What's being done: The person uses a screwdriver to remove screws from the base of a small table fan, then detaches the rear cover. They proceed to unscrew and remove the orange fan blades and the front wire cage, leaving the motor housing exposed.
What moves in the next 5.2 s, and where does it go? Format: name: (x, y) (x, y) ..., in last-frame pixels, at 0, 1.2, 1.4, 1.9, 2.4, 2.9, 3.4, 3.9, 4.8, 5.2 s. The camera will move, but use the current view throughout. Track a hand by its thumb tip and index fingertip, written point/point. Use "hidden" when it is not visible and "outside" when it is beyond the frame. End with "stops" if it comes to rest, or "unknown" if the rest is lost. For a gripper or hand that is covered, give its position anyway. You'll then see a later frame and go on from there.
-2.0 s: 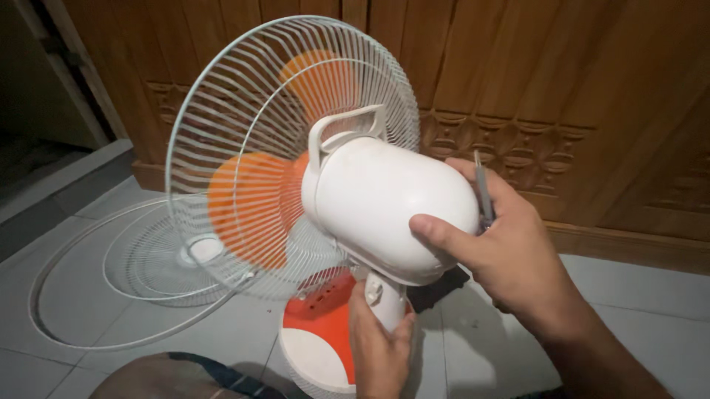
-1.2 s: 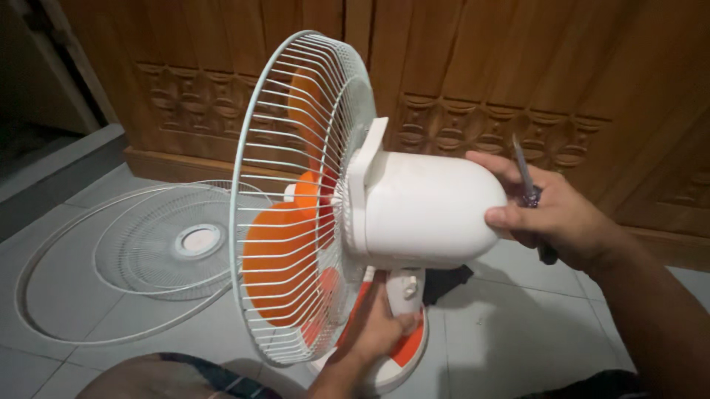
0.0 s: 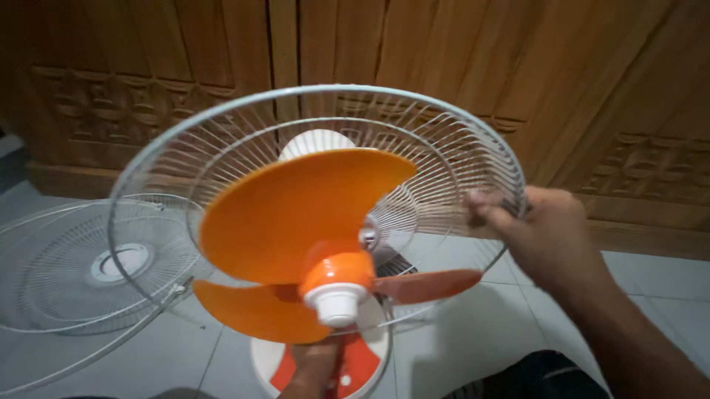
white and orange table fan: (327, 227) (346, 231) (358, 222) (349, 226) (352, 228) (345, 225) (346, 221) (342, 225) stops
purple-handled screwdriver: hidden (453, 270) (456, 269) (458, 284) (429, 338) (428, 321) (396, 356) (405, 364) (446, 356) (452, 311)
orange fan blades: (333, 266) (384, 255) (392, 255) (391, 253) (392, 254) (388, 252) (386, 251) (381, 255) (383, 256) (368, 258)
white blade locking cap: (336, 305) (387, 296) (400, 287) (384, 302) (399, 291) (393, 289) (395, 288) (387, 291) hidden hidden
left hand: (354, 301)/(340, 265) (198, 272)/(180, 212) (283, 306)/(261, 243) (347, 319)/(338, 250) (365, 278)/(357, 268) (363, 281)/(350, 280) (358, 281)/(355, 277) (352, 289)/(345, 281) (355, 288)/(354, 276) (317, 301)/(311, 280)
right hand: (471, 200)/(472, 208) (419, 249)/(417, 258) (428, 260)/(423, 245) (430, 256)/(434, 257) (422, 282)/(393, 330) (397, 283)/(387, 320) (419, 278)/(379, 311) (403, 291)/(372, 322) (414, 352)/(414, 345) (438, 323)/(437, 329)

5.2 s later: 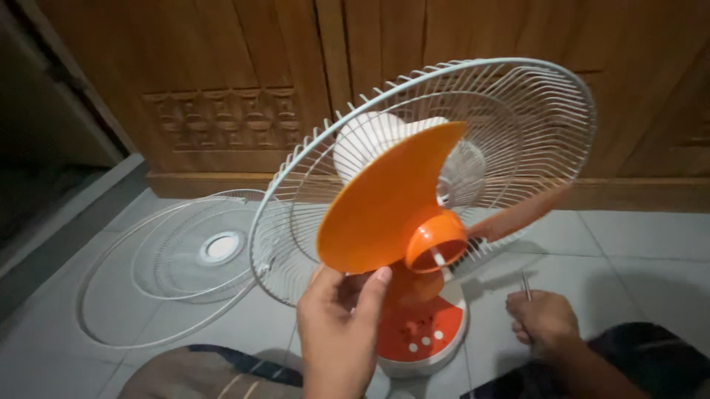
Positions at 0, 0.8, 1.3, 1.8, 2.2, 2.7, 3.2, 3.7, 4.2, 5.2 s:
purple-handled screwdriver: (528, 294) (498, 286) (495, 286) (532, 285) (526, 290) (518, 296) (501, 293) (484, 290) (490, 293) (401, 339)
left hand: (384, 272)/(378, 253) (393, 342)/(385, 326) (404, 343)/(408, 342) (421, 338)/(433, 349) (441, 309)/(473, 315) (440, 284)/(466, 285) (427, 284)/(455, 279) (422, 284)/(452, 279) (411, 294)/(440, 293) (273, 288)/(269, 289)
right hand: (511, 306)/(511, 312) (500, 295)/(502, 293) (504, 295)/(507, 297) (519, 298)/(525, 312) (507, 317)/(511, 334) (504, 310)/(516, 314) (513, 310)/(521, 308) (479, 296)/(479, 291) (472, 303)/(468, 303) (389, 346)/(395, 351)

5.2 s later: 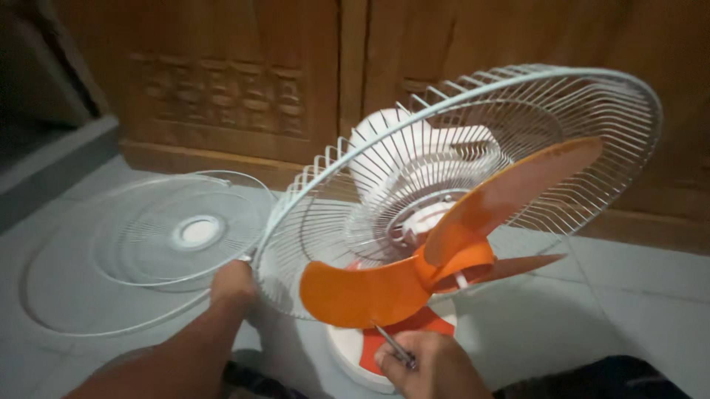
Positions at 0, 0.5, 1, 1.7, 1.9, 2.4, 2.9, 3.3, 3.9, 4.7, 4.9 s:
purple-handled screwdriver: (399, 351) (408, 357) (454, 352) (614, 258) (577, 269) (522, 253) (537, 288) (540, 278) (558, 263) (541, 394) outside
orange fan blades: (455, 258) (455, 258) (455, 258) (487, 250) (483, 246) (475, 252) (474, 267) (482, 267) (472, 263) (456, 388) outside
left hand: (250, 279)/(246, 279) (269, 295)/(260, 294) (250, 230)/(248, 235) (498, 294)/(468, 245) (485, 289)/(456, 253) (488, 282)/(467, 257) (493, 314)/(482, 274) (492, 343)/(489, 274) (447, 235)/(406, 224) (438, 318)/(441, 358) outside
right hand: (386, 359)/(390, 364) (397, 367)/(402, 367) (439, 361)/(431, 352) (550, 272)/(561, 231) (521, 288)/(549, 221) (485, 284)/(511, 224) (489, 302)/(515, 248) (489, 300)/(512, 242) (505, 288)/(494, 261) outside/(487, 354) outside/(444, 375)

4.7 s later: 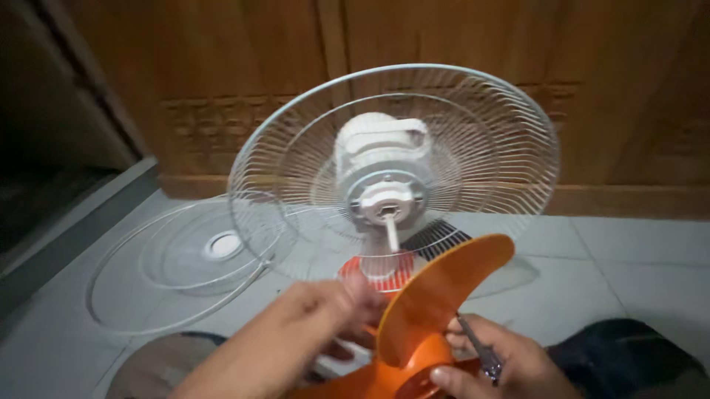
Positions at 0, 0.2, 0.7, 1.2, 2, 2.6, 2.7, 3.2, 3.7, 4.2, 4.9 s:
white and orange table fan: (388, 205) (388, 205) (388, 205) (388, 205) (388, 205) (387, 224) (383, 221) (370, 216) (369, 224) (357, 226) (361, 230)
purple-handled screwdriver: (483, 352) (430, 357) (362, 344) (394, 340) (400, 318) (439, 311) (447, 300) (451, 265) (439, 249) (398, 322) (399, 299)
orange fan blades: (419, 360) (377, 363) (48, 352) (207, 246) (277, 232) (306, 241) stops
left hand: (343, 280)/(370, 320) (320, 356)/(337, 361) (47, 339)/(59, 333) (216, 250)/(213, 247) (279, 232)/(276, 238) (215, 204)/(228, 207) (227, 230)/(217, 227) (369, 235)/(391, 236) (327, 231)/(342, 240) (238, 191)/(224, 182) (240, 196)/(237, 189)
right hand: (438, 371)/(441, 326) (401, 381)/(394, 343) (323, 368)/(317, 331) (356, 351)/(359, 337) (375, 327)/(370, 322) (409, 320)/(404, 302) (418, 307)/(413, 278) (438, 282)/(429, 286) (407, 256)/(410, 265) (392, 256)/(380, 276) (392, 246)/(373, 249)

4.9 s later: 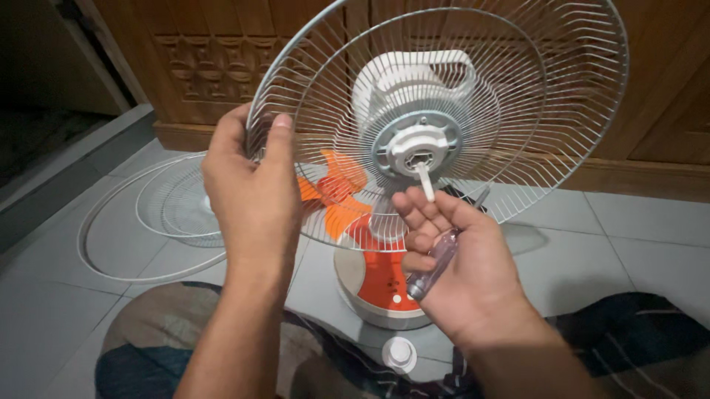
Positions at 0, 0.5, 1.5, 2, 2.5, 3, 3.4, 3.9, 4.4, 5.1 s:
white and orange table fan: (413, 172) (413, 171) (419, 161) (419, 153) (418, 148) (427, 154) (405, 164) (392, 175) (407, 178) (413, 177)
purple-handled screwdriver: (442, 253) (459, 241) (681, 156) (565, 268) (500, 331) (505, 327) (514, 299) (525, 269) (509, 255) (478, 267)
left hand: (281, 118)/(276, 113) (281, 124)/(269, 114) (421, 159)/(436, 166) (422, 121)/(434, 117) (399, 121)/(417, 127) (381, 273)/(366, 263) (404, 234)/(395, 220) (414, 246)/(403, 227) (428, 247)/(402, 221) (426, 248)/(405, 222)
right hand: (439, 196)/(416, 198) (438, 195)/(413, 207) (606, 131)/(656, 114) (489, 264)/(492, 287) (452, 274)/(460, 313) (460, 280)/(446, 302) (457, 290)/(457, 322) (505, 268)/(515, 301) (508, 269)/(500, 259) (473, 278)/(470, 253)

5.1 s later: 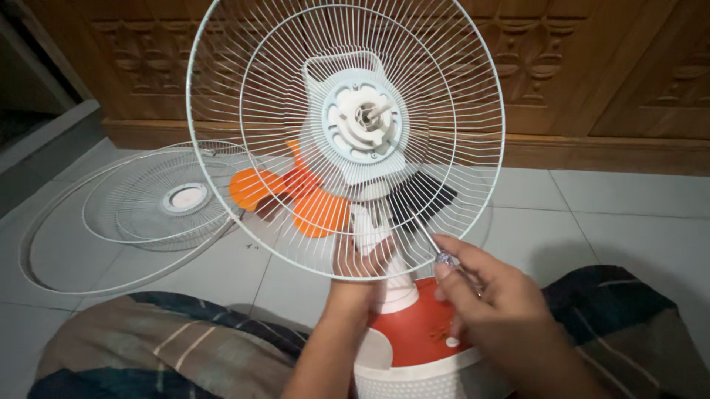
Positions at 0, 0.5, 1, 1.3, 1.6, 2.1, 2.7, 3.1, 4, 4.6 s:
white and orange table fan: (368, 166) (373, 162) (378, 151) (375, 157) (377, 161) (370, 162) stops
purple-handled screwdriver: (443, 257) (422, 260) (414, 268) (416, 267) (467, 177) (409, 110) (391, 99) (387, 95) (425, 49) (485, 2)
left hand: (391, 240)/(369, 214) (239, 195)/(262, 190) (384, 147)/(359, 79) (383, 147)/(350, 87) (380, 147)/(348, 96) (378, 146)/(346, 96) (377, 150)/(344, 96) (378, 148)/(345, 96) (371, 149)/(341, 97) (353, 129)/(313, 93)
right hand: (437, 270)/(435, 242) (418, 273)/(412, 243) (415, 286)/(415, 256) (417, 283)/(418, 260) (493, 186)/(462, 179) (432, 104)/(427, 104) (411, 85)/(417, 82) (400, 79)/(409, 68) (418, 29)/(438, 70) (452, 33)/(470, 40)

